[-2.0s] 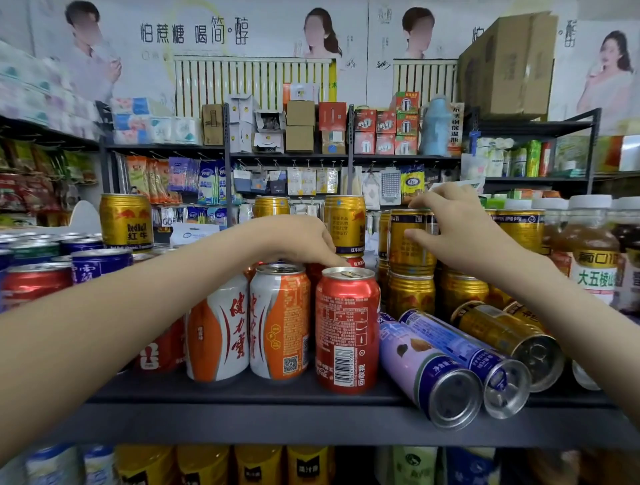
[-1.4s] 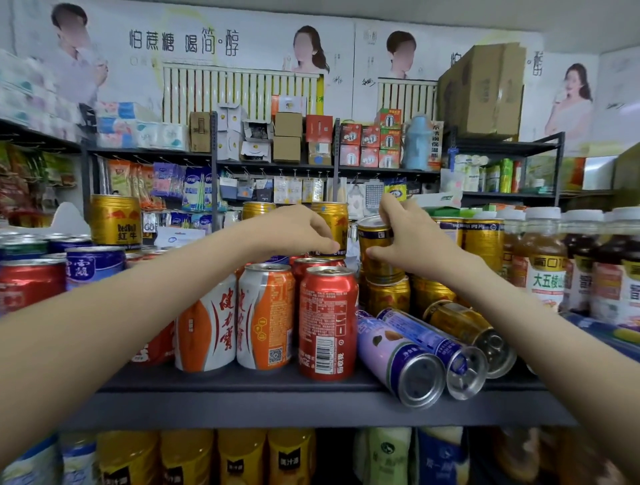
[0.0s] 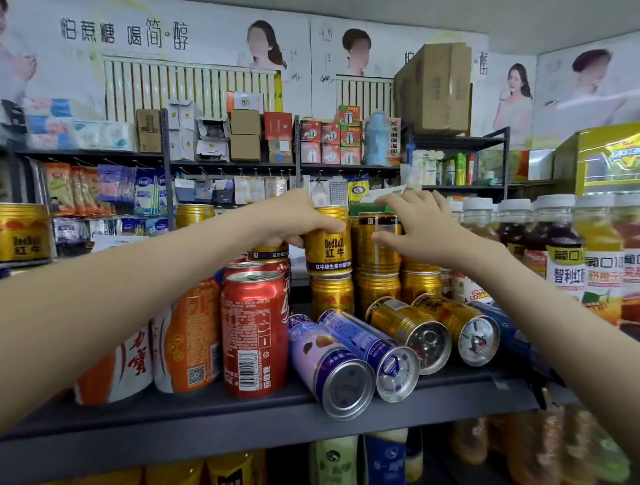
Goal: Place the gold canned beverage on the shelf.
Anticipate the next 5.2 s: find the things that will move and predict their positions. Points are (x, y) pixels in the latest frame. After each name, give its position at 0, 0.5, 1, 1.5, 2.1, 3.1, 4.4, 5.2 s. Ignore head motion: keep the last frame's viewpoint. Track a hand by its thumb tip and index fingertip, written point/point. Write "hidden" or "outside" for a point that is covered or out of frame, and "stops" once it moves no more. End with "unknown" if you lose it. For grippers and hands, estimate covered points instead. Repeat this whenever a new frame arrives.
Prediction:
gold Red Bull can: (328, 241) (334, 247) (332, 246) (345, 247) stops
gold Red Bull can: (379, 243) (380, 243) (376, 239) (391, 198) (410, 237) (413, 217) (400, 244) (400, 244)
gold Red Bull can: (422, 243) (422, 243) (422, 243) (422, 243) (422, 243) (422, 243) (420, 245) (437, 217)
left hand: (347, 229)/(334, 227) (356, 239)/(333, 225) (353, 235)/(333, 224) (374, 228)/(357, 179) (431, 241)/(382, 193) (354, 224)/(349, 186) (369, 238)/(349, 208) (385, 244)/(366, 210)
right hand: (371, 229)/(374, 196) (361, 220)/(386, 209) (355, 220)/(376, 196) (384, 170)/(389, 175) (435, 211)/(440, 173) (392, 218)/(387, 185) (401, 205)/(403, 189) (423, 200)/(438, 201)

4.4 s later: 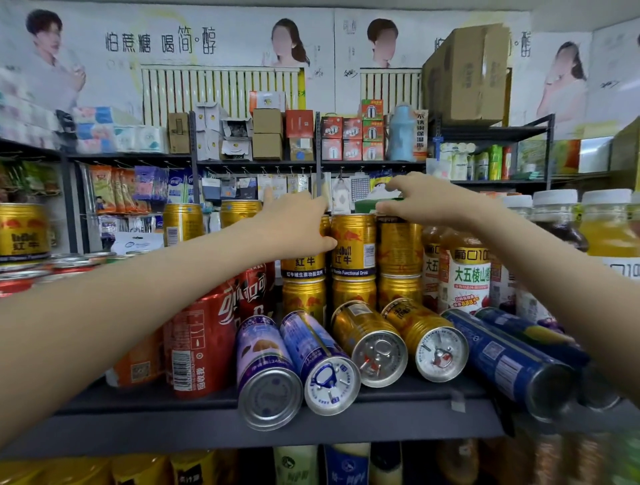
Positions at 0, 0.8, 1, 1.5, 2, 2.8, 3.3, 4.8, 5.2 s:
gold Red Bull can: (400, 246) (412, 216) (421, 195) (371, 305) (371, 448) (428, 231) (401, 243) stops
blue-lilac almond drink can: (266, 370) (266, 370) (266, 370) (266, 370) (266, 370) (266, 370) (266, 370) (260, 375) (223, 402)
left hand: (338, 238)/(323, 206) (353, 245)/(339, 208) (415, 255)/(376, 172) (403, 326)/(355, 245) (409, 453)/(364, 366) (381, 315)/(371, 274) (382, 342)/(370, 305) (287, 409)/(250, 357) (269, 420)/(198, 387)
right hand: (373, 203)/(383, 186) (391, 197)/(413, 198) (425, 168)/(421, 182) (414, 293)/(405, 243) outside/(384, 368) (406, 236)/(421, 210) (380, 247)/(402, 235) (304, 419)/(312, 338) (298, 400)/(308, 331)

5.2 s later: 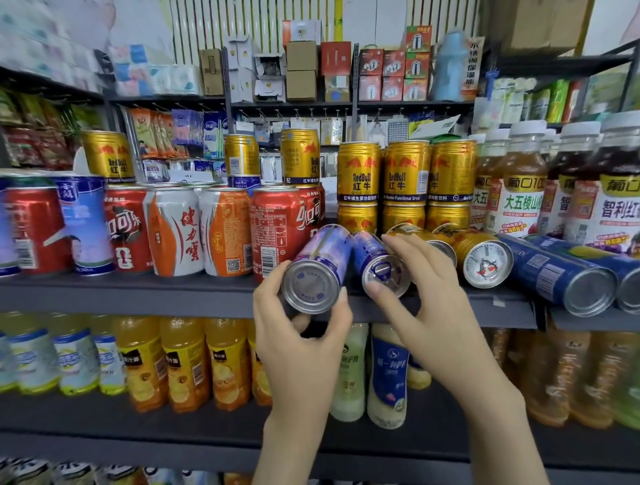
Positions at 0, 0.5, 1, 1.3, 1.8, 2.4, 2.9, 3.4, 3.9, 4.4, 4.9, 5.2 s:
blue-lilac almond drink can: (319, 268) (341, 216) (328, 226) (329, 221) (333, 218) (326, 219) (323, 227) stops
blue-lilac almond drink can: (378, 264) (378, 264) (378, 264) (372, 263) (386, 225) (369, 229) (366, 224) stops
gold Red Bull can: (475, 256) (475, 256) (475, 256) (475, 256) (475, 256) (475, 256) (475, 255) (475, 253) (475, 252) (489, 233) (471, 247) (477, 242)
left hand: (348, 289)/(297, 259) (349, 257)/(300, 246) (347, 253)/(309, 223) (349, 248)/(307, 218) (354, 266)/(304, 218) (346, 264)/(311, 212) (379, 269)/(365, 215) (405, 271)/(384, 210) (426, 268)/(409, 205) (428, 274)/(416, 205) (438, 269)/(417, 212) (495, 274)/(475, 225)
right hand: (368, 280)/(375, 231) (362, 181)/(350, 188) (314, 217)/(324, 181) (350, 313)/(362, 226) (373, 227)/(390, 191) (357, 208)/(380, 159) (404, 274)/(428, 224) (402, 218)/(427, 190) (444, 273)/(485, 233) (470, 233)/(499, 197) (458, 215)/(484, 205) (550, 224)/(565, 189)

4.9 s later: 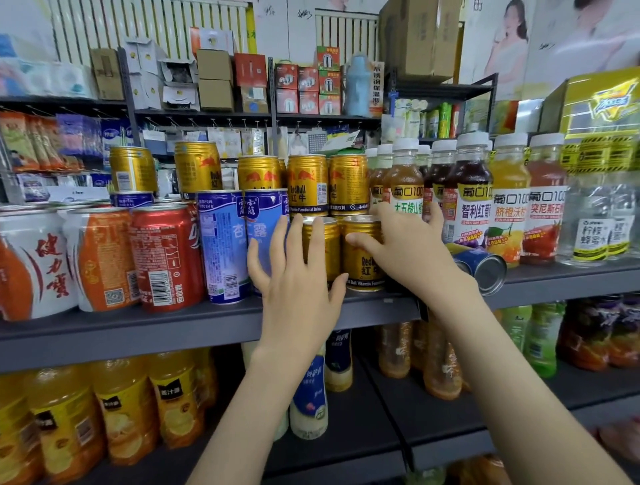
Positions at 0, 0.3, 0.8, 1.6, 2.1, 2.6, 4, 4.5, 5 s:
tall blue can with yellow fruit: (423, 273) (423, 273) (455, 269) (514, 229) (460, 230) (437, 231) (428, 231) (428, 230) (423, 242)
tall blue can with yellow fruit: (477, 268) (478, 267) (479, 266) (485, 266) (485, 266) (480, 269) (469, 234) (465, 231) (462, 243)
left hand: (338, 276)/(313, 223) (381, 276)/(363, 233) (455, 299)/(443, 248) (475, 245)/(425, 232) (454, 263)/(415, 221) (435, 259)/(401, 221) (435, 259)/(399, 224) (441, 280)/(418, 236) (449, 450)/(438, 421)
right hand: (349, 225)/(374, 213) (417, 229)/(428, 198) (473, 288)/(483, 243) (497, 202)/(468, 225) (427, 206)/(430, 195) (439, 249)/(456, 239) (443, 268)/(453, 236) (449, 271)/(474, 231) (443, 440)/(438, 419)

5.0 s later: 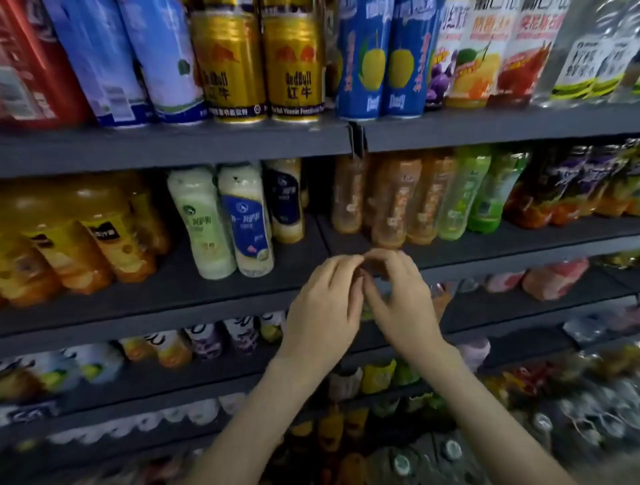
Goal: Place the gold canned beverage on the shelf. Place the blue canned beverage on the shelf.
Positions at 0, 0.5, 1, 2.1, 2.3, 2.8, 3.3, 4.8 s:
gold Red Bull can: hidden hidden hidden outside outside outside hidden (430, 17)
left hand: (361, 277)/(359, 257) (276, 451)/(270, 440) outside/(109, 459) outside outside outside unknown
right hand: (362, 273)/(361, 257) (298, 440)/(299, 429) (141, 460)/(146, 437) outside outside outside unknown

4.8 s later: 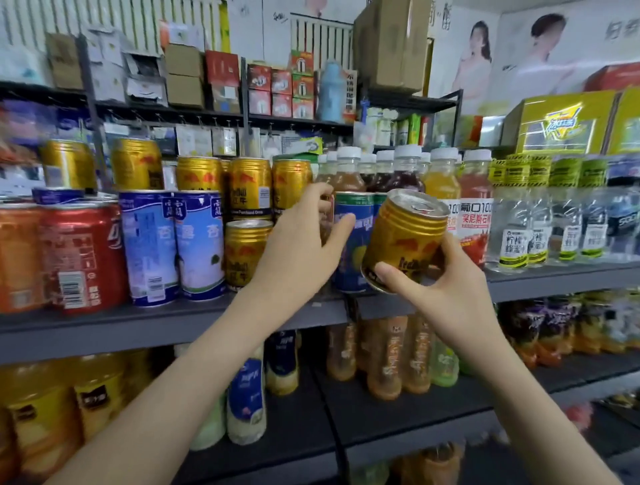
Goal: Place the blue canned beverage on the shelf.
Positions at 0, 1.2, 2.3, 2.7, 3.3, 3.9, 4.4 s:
tall blue can with yellow fruit: (352, 241) (210, 201) (232, 272) (10, 399) hidden hidden outside
gold Red Bull can: (404, 243) (309, 175) (301, 187) (301, 187) hidden hidden hidden
left hand: (358, 213)/(334, 182) (230, 171)/(215, 150) (247, 247)/(242, 225) (38, 358)/(33, 318) unknown
right hand: (373, 266)/(402, 238) (285, 184)/(307, 165) (217, 297)/(229, 244) outside/(2, 370) unknown

